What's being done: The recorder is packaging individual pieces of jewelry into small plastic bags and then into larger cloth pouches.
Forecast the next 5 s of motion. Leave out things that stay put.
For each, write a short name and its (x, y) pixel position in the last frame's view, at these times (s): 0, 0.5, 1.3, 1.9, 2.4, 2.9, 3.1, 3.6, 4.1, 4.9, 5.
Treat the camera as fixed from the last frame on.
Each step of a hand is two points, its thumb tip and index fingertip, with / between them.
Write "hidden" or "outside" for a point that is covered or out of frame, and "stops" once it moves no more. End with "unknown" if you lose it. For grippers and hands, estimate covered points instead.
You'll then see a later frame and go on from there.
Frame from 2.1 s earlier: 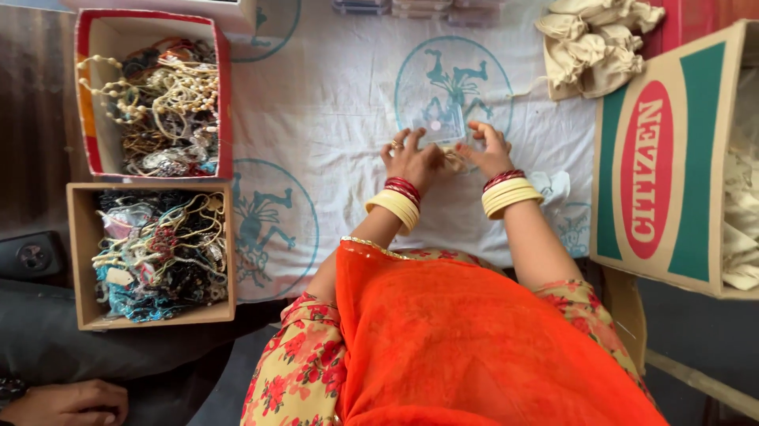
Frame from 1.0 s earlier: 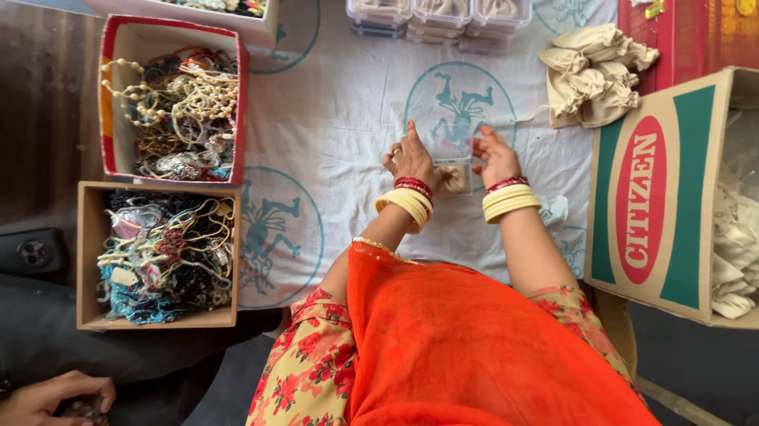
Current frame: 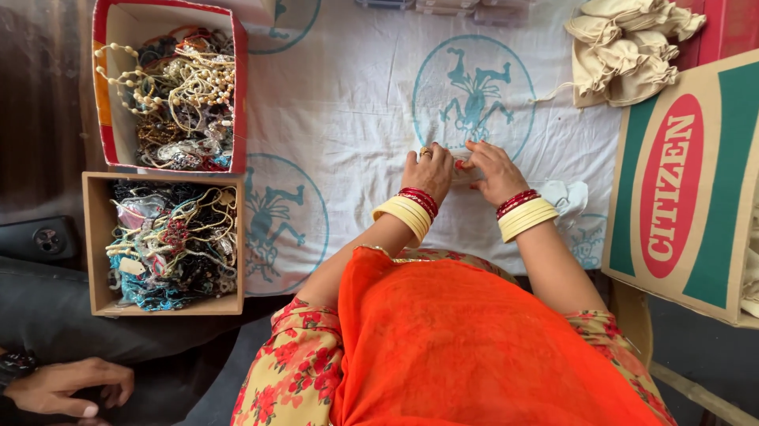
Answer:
clear plastic box with red dot: (459, 167) (461, 168) (465, 158) (462, 167) (462, 161) (461, 162) (459, 163) (447, 171) (436, 167) outside outside
small beige cloth pouch: hidden hidden hidden hidden hidden hidden hidden (446, 172) (433, 168) outside outside
left hand: (443, 168)/(442, 149) (449, 183)/(446, 143) (452, 159)/(453, 150) (451, 164)/(454, 147) (449, 162)/(455, 145) (448, 162)/(453, 148) (445, 165)/(451, 151) (430, 191)/(428, 164) (408, 149)/(389, 132) (415, 152)/(388, 132) (415, 152)/(387, 132)
right hand: (474, 188)/(468, 169) (471, 184)/(469, 162) (463, 175)/(464, 151) (466, 177)/(469, 153) (463, 172)/(472, 150) (467, 167)/(480, 158) (465, 172)/(478, 161) (456, 199)/(464, 186) (452, 184)/(452, 174) outside outside

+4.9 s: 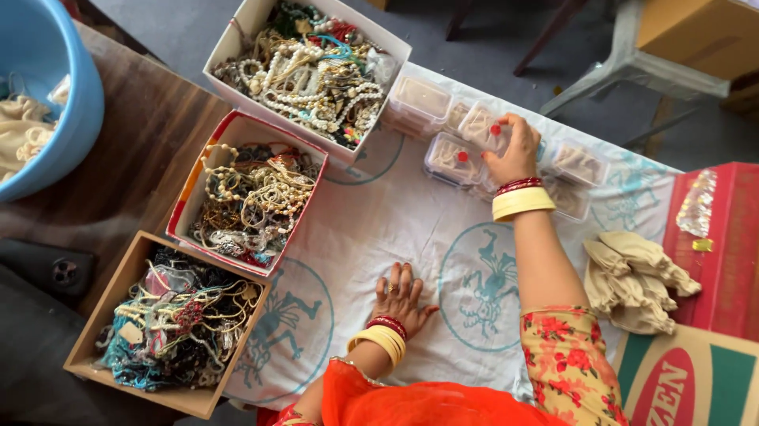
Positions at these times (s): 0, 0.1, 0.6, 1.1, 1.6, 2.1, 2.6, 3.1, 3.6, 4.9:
clear plastic box with red dot: (485, 128) (477, 120) (467, 125) (482, 152) stops
small beige cloth pouch: (482, 128) (474, 119) (465, 125) (479, 151) stops
clear hinged plastic box: hidden hidden hidden hidden hidden hidden hidden hidden outside (580, 425)
left hand: (434, 305)/(415, 278) (434, 305)/(415, 278) (431, 306)/(412, 278) (431, 309)/(413, 281) (417, 304)/(400, 277) (406, 300)/(393, 278) (407, 302)/(396, 283) (408, 302)/(396, 283) (407, 306)/(393, 286) (392, 296)/(380, 277)
right hand: (486, 155)/(503, 122) (481, 146)/(495, 112) (471, 156)/(487, 122) (472, 312)/(479, 295) outside outside outside outside outside outside

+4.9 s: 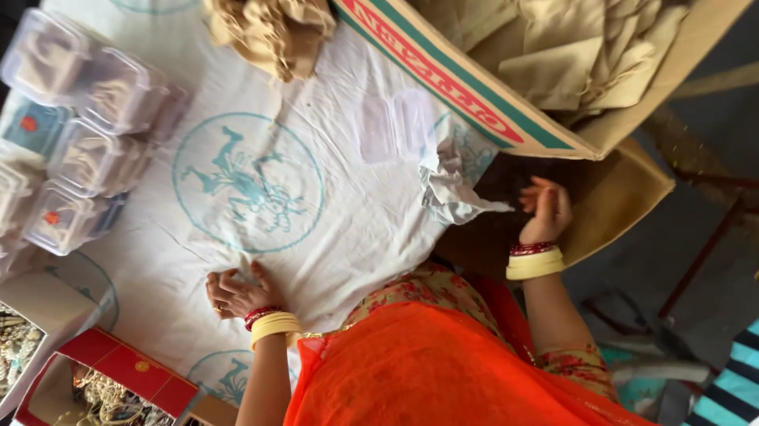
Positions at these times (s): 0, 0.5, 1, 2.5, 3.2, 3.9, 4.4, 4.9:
clear hinged plastic box: (396, 127) (396, 127) (396, 127) (390, 143) (291, 191) (291, 180) (302, 210) (303, 224)
clear plastic box with red dot: hidden hidden (510, 251) (363, 118) stops
pale blue wiping cloth: (453, 187) (453, 187) (453, 187) (453, 187) (419, 189) (382, 191) (324, 205) (329, 232)
left hand: (258, 262)/(234, 270) (264, 249)/(242, 258) (272, 247)/(251, 254) (551, 267)/(558, 229) (372, 254)/(372, 244) (327, 198)/(309, 197) (344, 220)/(315, 214) (337, 226)/(299, 210)
right hand: (529, 192)/(515, 182) (490, 236)/(489, 229) (508, 227)/(500, 214) (439, 162)/(430, 101) (347, 202)/(325, 171) (383, 175)/(369, 167) (343, 185)/(334, 188) (343, 201)/(333, 207)

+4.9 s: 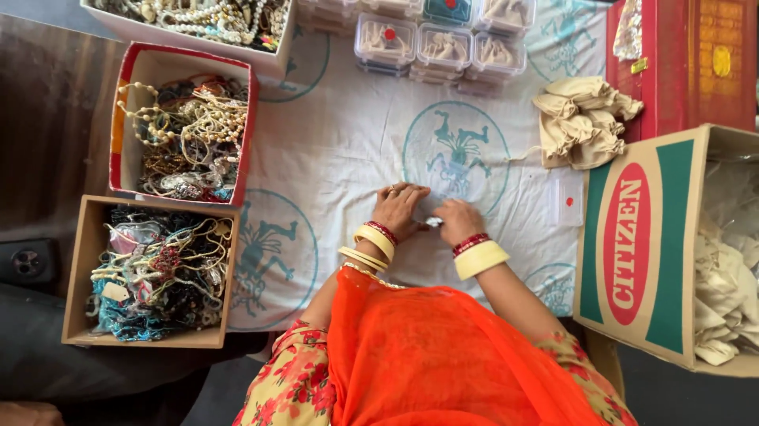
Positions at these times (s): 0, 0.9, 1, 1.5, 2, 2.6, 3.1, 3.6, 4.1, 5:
pale blue wiping cloth: (434, 220) (444, 221) (453, 209) (424, 176) (491, 167) (473, 140) (454, 214) (434, 216) (422, 209) (465, 216)
left hand: (425, 223)/(426, 186) (424, 229)/(424, 190) (424, 229)/(424, 189) (421, 228)/(415, 219) (425, 228)/(423, 208) (424, 225)/(425, 203) (430, 223)/(439, 186) (428, 213)/(431, 177) (422, 214)/(421, 172) (428, 227)/(425, 182)
right hand: (445, 216)/(434, 210) (456, 219)/(443, 214) (461, 211)/(451, 205) (433, 177)/(429, 160) (495, 166)/(484, 154) (477, 134)/(481, 123) (455, 204)/(458, 194) (442, 219)/(436, 199) (440, 212)/(432, 193) (473, 217)/(452, 209)

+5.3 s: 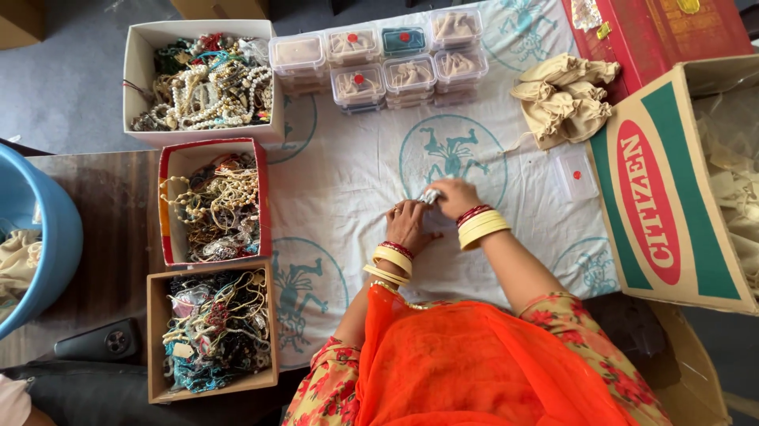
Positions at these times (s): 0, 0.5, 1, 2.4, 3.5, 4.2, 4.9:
pale blue wiping cloth: (431, 198) (480, 231) (470, 210) (494, 258) (444, 204) (453, 224) (461, 245)
left hand: (441, 238)/(428, 203) (444, 241)/(430, 211) (453, 253)/(440, 224) (467, 244)/(454, 205) (417, 211)/(428, 196) (420, 204)/(444, 195) (411, 198)/(424, 194)
right hand: (447, 195)/(436, 190) (474, 226)/(482, 212) (469, 208)/(471, 195) (512, 246)/(500, 238) (438, 220)/(433, 200) (459, 223)/(456, 211) (449, 246)/(443, 234)

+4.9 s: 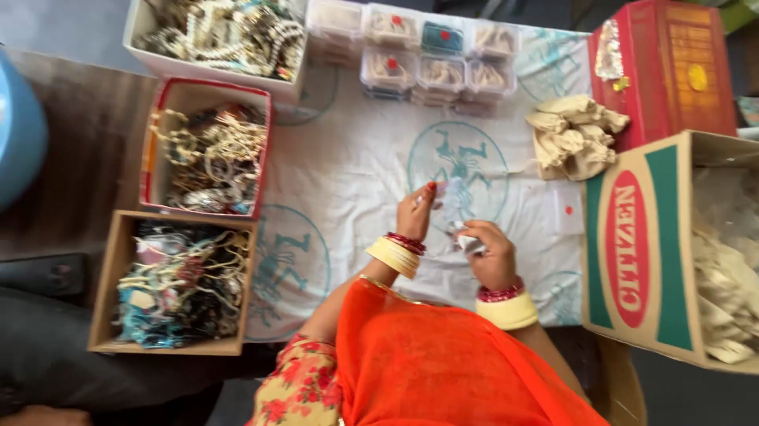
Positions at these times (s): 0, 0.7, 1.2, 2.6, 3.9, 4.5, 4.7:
clear hinged plastic box: (448, 199) (455, 195) (464, 183) (457, 177) (467, 172) stops
pale blue wiping cloth: (467, 240) (440, 226) (455, 268) (532, 238) stops
small beige drawstring pouch: hidden hidden hidden (569, 138) (487, 214) (492, 225) (486, 223)
left hand: (431, 183)/(439, 182) (431, 189)/(449, 182) (450, 172)/(463, 184) (457, 219)/(448, 207) (480, 221)/(488, 200) (478, 223)/(489, 213) (477, 230)/(484, 216)
right hand: (459, 239)/(457, 226) (450, 228)/(447, 216) (459, 274)/(452, 264) (571, 141)/(583, 142) (496, 226)/(491, 224) (499, 233)/(508, 219) (499, 231)/(509, 217)

